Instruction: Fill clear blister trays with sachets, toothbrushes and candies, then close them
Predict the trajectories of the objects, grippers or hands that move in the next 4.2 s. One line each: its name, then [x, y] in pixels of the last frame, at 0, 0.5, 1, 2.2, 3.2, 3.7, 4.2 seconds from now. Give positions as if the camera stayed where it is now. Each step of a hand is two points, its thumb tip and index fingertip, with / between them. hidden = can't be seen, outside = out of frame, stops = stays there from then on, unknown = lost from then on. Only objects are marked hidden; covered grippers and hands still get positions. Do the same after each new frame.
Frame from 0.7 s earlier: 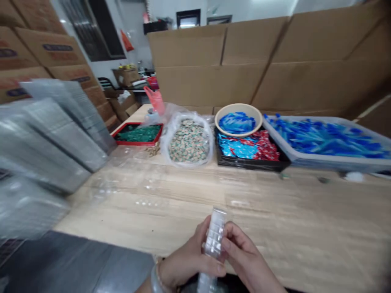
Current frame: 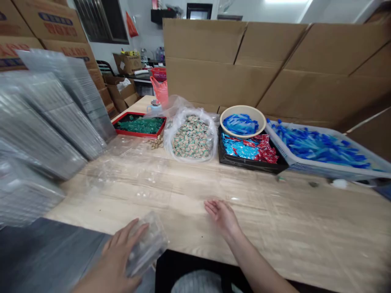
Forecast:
stack of clear blister trays: [147, 243] [119, 234] hidden hidden hidden hidden [161, 183]
blue sachet: hidden hidden hidden [354, 188] [294, 172] [301, 179] [301, 179]
blue sachet: hidden hidden hidden [340, 200] [310, 181] [263, 173] [266, 171]
blue sachet: hidden hidden hidden [253, 168] [259, 173] [238, 174] [228, 166]
red sachet: hidden hidden hidden [257, 150] [257, 163] [230, 159] [229, 192]
left hand: [128, 273]/[143, 224] [99, 268]/[126, 221] [142, 202]/[147, 199] [276, 154]/[269, 155] [275, 165]/[271, 162] [253, 162]/[244, 163] [243, 196]/[243, 197]
right hand: [214, 200]/[217, 202] [172, 224]/[169, 225] [207, 192]/[206, 198] [346, 177]/[346, 180] [321, 173]/[315, 174] [271, 168]/[269, 168] [240, 180]/[238, 180]

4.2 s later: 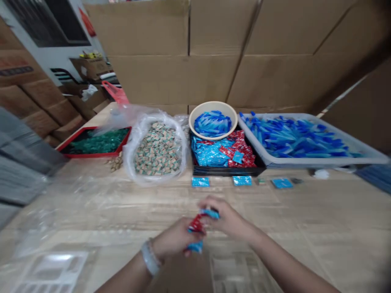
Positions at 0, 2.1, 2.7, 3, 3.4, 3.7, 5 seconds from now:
blue sachet: [210, 214] [167, 193] stops
blue sachet: [195, 246] [233, 262] stops
red sachet: [196, 223] [218, 213] stops
red sachet: hidden [297, 175] [310, 210] stops
blue sachet: hidden [213, 135] [328, 200] [284, 216] [285, 219] [284, 219] [262, 215]
blue sachet: hidden hidden [335, 225] outside [380, 281] [372, 275] [339, 261]
left hand: [204, 238]/[205, 237] [216, 139]/[215, 139] [331, 205]/[325, 204] [284, 218]/[275, 218] [282, 209]/[276, 210] [281, 220]/[279, 227] [235, 272]/[232, 234]
right hand: [200, 213]/[199, 212] [307, 177]/[303, 176] [353, 222]/[336, 213] outside [387, 277]/[382, 277] [374, 273]/[368, 276] [336, 264]/[337, 246]

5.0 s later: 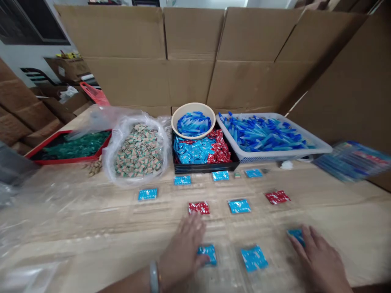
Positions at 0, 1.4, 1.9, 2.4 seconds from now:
blue sachet: [297, 237] [308, 231] stops
left hand: [207, 257]/[207, 223] [243, 137]/[239, 129] [246, 127]/[243, 127] [249, 123]/[251, 123]
right hand: [293, 239]/[296, 225] [254, 137]/[256, 123] [263, 125]/[265, 125] [278, 123]/[280, 123]

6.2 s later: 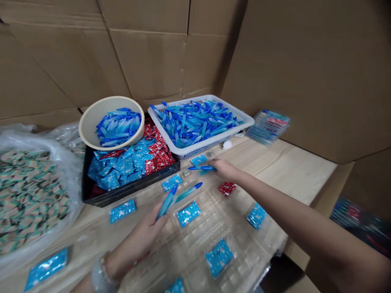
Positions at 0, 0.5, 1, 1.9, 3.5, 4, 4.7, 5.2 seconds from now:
blue pen-shaped toothbrush: [202, 168] [211, 169] stops
blue pen-shaped toothbrush: [166, 203] [205, 229] stops
blue pen-shaped toothbrush: hidden hidden [245, 190] [237, 195] stops
blue pen-shaped toothbrush: hidden [313, 208] [317, 236] [272, 222] stops
blue pen-shaped toothbrush: hidden [297, 204] [319, 246] [267, 269] hidden hidden hidden outside
blue pen-shaped toothbrush: hidden hidden hidden hidden hidden hidden [175, 109] outside
blue pen-shaped toothbrush: hidden hidden hidden hidden hidden hidden [201, 143] outside
blue pen-shaped toothbrush: hidden hidden hidden hidden hidden hidden [209, 139] [171, 281]
left hand: [170, 214]/[176, 198] [190, 241]/[202, 220] [252, 200]/[252, 195] [258, 281]/[259, 275] [145, 205]/[145, 180] unknown
right hand: [212, 170]/[208, 168] [288, 210]/[280, 201] [323, 232]/[303, 218] [278, 246]/[257, 228] [188, 144]/[181, 132] [189, 135]/[190, 137] [200, 138]/[197, 139] outside/[159, 291]

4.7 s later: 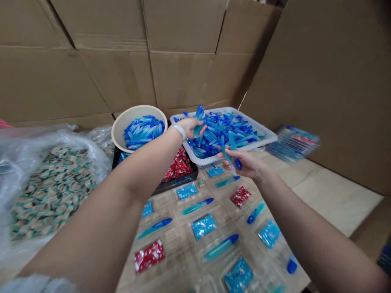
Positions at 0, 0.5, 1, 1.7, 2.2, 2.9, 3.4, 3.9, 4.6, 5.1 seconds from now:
blue pen-shaped toothbrush: [199, 119] outside outside outside [176, 270] [173, 278] [173, 278] [173, 278] [173, 278] hidden
blue pen-shaped toothbrush: hidden [102, 279] outside outside [163, 283] outside [91, 273] [103, 281] outside outside
blue pen-shaped toothbrush: [225, 155] outside outside [129, 210] outside outside hidden hidden hidden hidden
blue pen-shaped toothbrush: [235, 151] outside outside [136, 203] [214, 251] [164, 230] [139, 219] [191, 154] hidden hidden
left hand: [203, 123]/[207, 127] outside outside outside outside outside outside outside/[87, 283] outside outside
right hand: [225, 150]/[221, 150] outside outside [122, 200]/[127, 201] [214, 275]/[222, 285] outside [147, 229]/[145, 216] [194, 157]/[196, 151] outside outside

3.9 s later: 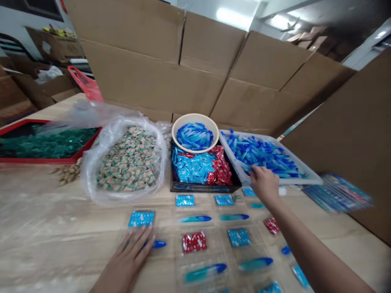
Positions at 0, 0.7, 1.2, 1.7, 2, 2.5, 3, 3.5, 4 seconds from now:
blue pen-shaped toothbrush: [153, 244] [135, 250] [139, 251] stops
left hand: [137, 253]/[157, 237] outside [111, 260]/[122, 234] unknown
right hand: [251, 171]/[251, 167] [131, 249]/[131, 251] [140, 239]/[140, 244] [129, 183]/[127, 186] [120, 182]/[121, 185] [121, 181]/[122, 186] [119, 186]/[121, 187] [119, 181]/[121, 183] [130, 191]/[129, 194]

